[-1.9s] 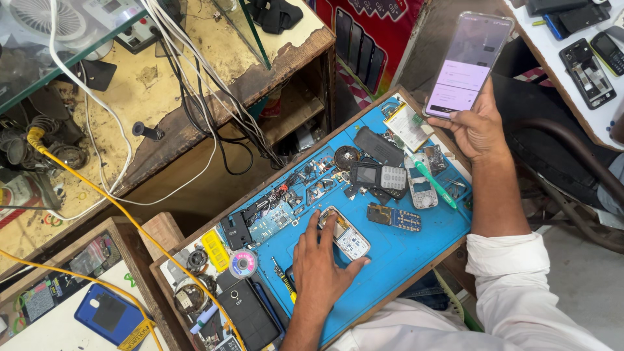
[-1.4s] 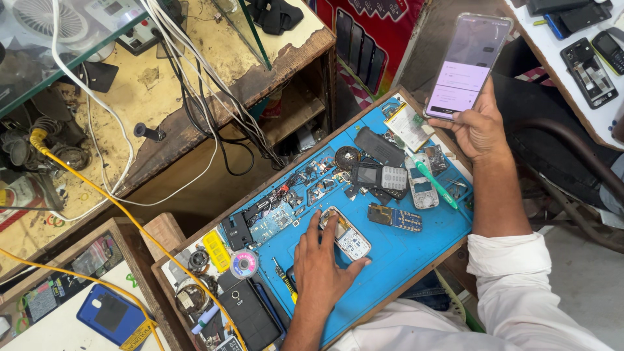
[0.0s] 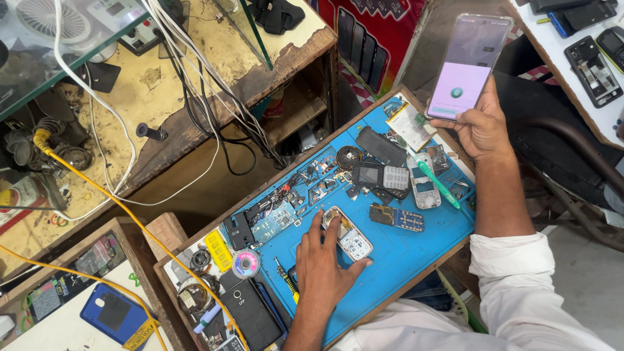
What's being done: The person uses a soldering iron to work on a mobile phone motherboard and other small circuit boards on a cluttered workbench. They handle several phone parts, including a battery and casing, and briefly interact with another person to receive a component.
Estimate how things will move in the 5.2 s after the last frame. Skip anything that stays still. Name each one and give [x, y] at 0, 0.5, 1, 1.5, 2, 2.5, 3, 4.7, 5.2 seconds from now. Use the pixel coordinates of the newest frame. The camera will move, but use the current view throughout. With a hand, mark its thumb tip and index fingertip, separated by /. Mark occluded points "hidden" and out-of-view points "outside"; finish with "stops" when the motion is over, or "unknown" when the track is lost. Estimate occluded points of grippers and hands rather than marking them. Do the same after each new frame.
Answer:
smartphone in clear case: [470, 68] [466, 70] [469, 76] [466, 73] [465, 71] [463, 73] [461, 73] [323, 63] hidden
left hand: [369, 267]/[335, 216] [368, 268]/[335, 217] [369, 272]/[336, 220] [369, 272]/[337, 218] [369, 271]/[338, 218] [368, 270]/[338, 218] [370, 272]/[337, 219] outside [293, 308]/[270, 282]
right hand: [460, 116]/[474, 58] [461, 95]/[467, 64] [536, 92]/[464, 67] [534, 86]/[462, 69] [439, 109]/[464, 65] [439, 111]/[463, 68] [464, 107]/[462, 67] [321, 33]/[319, 42] unknown

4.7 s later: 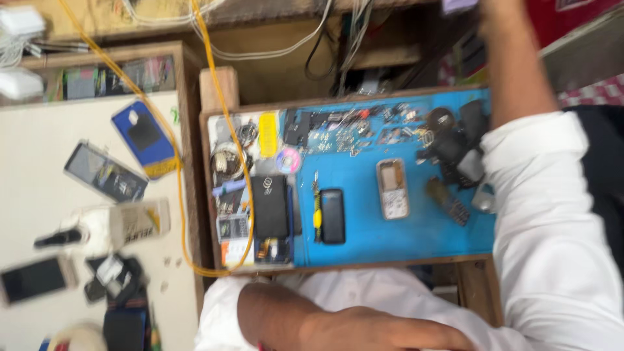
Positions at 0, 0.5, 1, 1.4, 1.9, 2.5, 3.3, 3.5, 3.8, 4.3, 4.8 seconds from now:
opened white keypad phone with exposed board: [393, 189] [393, 189] [393, 189] [394, 203] [367, 194] [387, 186] [383, 193] [379, 193] [377, 194] [367, 205] [356, 198]
black keypad phone back cover: [332, 215] [331, 216] [329, 217] [335, 201] [332, 182] [343, 167] stops
left hand: outside [356, 238]/[349, 205] [335, 251]/[318, 204] [321, 234]/[313, 208] [357, 218]/[353, 191] [375, 192]/[373, 184] [363, 191]/[362, 183] [353, 195]/[349, 187] [353, 200]/[353, 191] [349, 224]/[352, 202] [350, 216]/[348, 205]

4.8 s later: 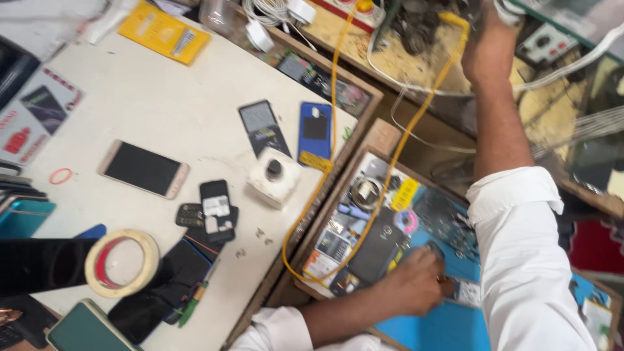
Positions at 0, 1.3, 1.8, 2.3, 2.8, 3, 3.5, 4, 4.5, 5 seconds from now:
opened white keypad phone with exposed board: [460, 291] [522, 289] [527, 290] [528, 295] [527, 289] stops
yellow soldering iron: [451, 19] outside outside outside outside outside stops
left hand: [437, 297]/[443, 288] [489, 302]/[496, 284] [496, 300]/[500, 283] [490, 306]/[503, 287] [491, 306]/[496, 289] stops
right hand: [478, 41]/[482, 9] outside outside outside outside outside stops

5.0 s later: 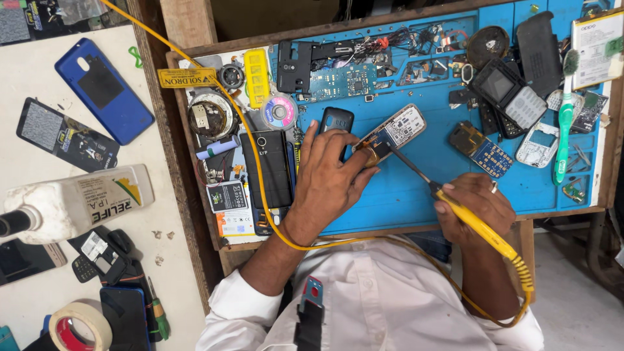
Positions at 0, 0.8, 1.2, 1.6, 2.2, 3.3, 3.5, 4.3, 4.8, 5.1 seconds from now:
yellow soldering iron: [460, 211] [457, 201] [558, 164] [546, 162] [482, 189] [468, 202] [464, 202] [463, 201] [467, 206] [476, 206]
left hand: [374, 173]/[369, 157] [374, 166]/[370, 143] [376, 166]/[369, 148] [374, 166]/[367, 143] [375, 166]/[364, 145] [380, 167]/[369, 146] stops
right hand: [434, 194]/[448, 187] [430, 183]/[443, 178] [539, 148]/[547, 135] [537, 148]/[536, 130] [467, 180]/[477, 166] [452, 193]/[461, 180] [448, 191]/[458, 179] [447, 191]/[457, 180] [448, 191]/[457, 179] [455, 193]/[465, 183]

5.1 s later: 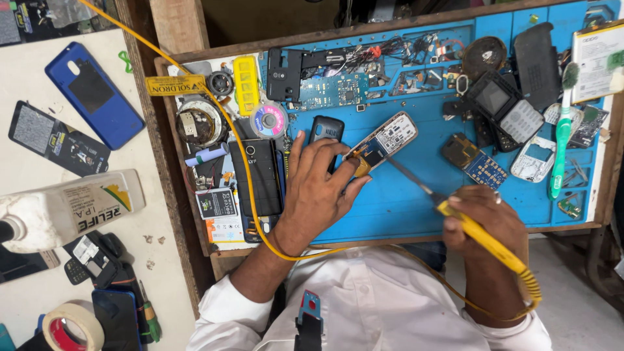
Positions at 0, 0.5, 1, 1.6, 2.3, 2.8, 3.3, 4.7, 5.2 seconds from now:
opened white keypad phone with exposed board: [383, 142] [388, 141] [387, 139] [388, 142] [377, 153] [385, 159] [373, 165] [377, 131] [377, 131]
yellow soldering iron: [464, 221] [457, 218] [455, 218] [451, 217] [452, 181] hidden hidden outside outside
folded banknote: hidden hidden hidden hidden hidden hidden hidden outside [603, 1]
left hand: [366, 183]/[357, 163] [368, 181]/[356, 167] [368, 180]/[355, 168] [367, 182]/[355, 170] [356, 192]/[349, 175] [351, 187]/[350, 173] [348, 188]/[340, 185] [392, 170]/[380, 132] [459, 198]/[454, 124]
right hand: [444, 208]/[454, 198] [438, 209]/[450, 197] [439, 205]/[449, 197] [435, 206]/[447, 195] [451, 167]/[477, 153] unknown

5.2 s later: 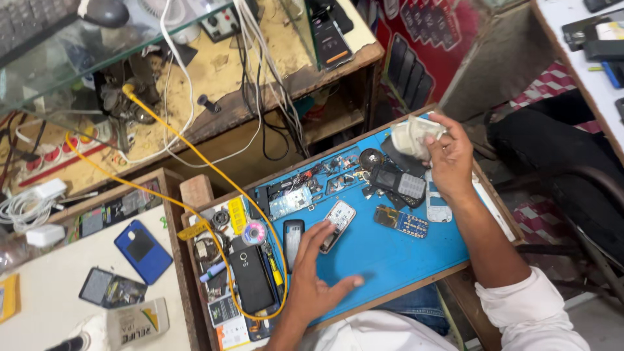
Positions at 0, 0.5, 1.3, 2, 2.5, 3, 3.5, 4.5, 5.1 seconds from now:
opened white keypad phone with exposed board: [335, 225] [335, 225] [335, 225] [335, 225] [335, 225] [335, 225] [330, 242] [341, 238] [354, 240]
folded banknote: [415, 137] [362, 218] [321, 201] [313, 206] [284, 222] [286, 214] [366, 197] [507, 222] [441, 257]
left hand: [361, 278]/[332, 225] [348, 221]/[344, 205] [305, 221]/[297, 216] [299, 231]/[288, 206] [300, 223]/[294, 216] [290, 220]/[286, 205] [319, 242]/[323, 215] [345, 249]/[334, 215] [352, 251]/[352, 217]
right hand: [426, 138]/[429, 118] [378, 208]/[370, 204] [321, 207]/[332, 197] [340, 202]/[340, 194] [318, 237]/[313, 214] [315, 237]/[313, 216] [366, 193]/[366, 177] [513, 214]/[508, 192] [443, 254]/[447, 226]

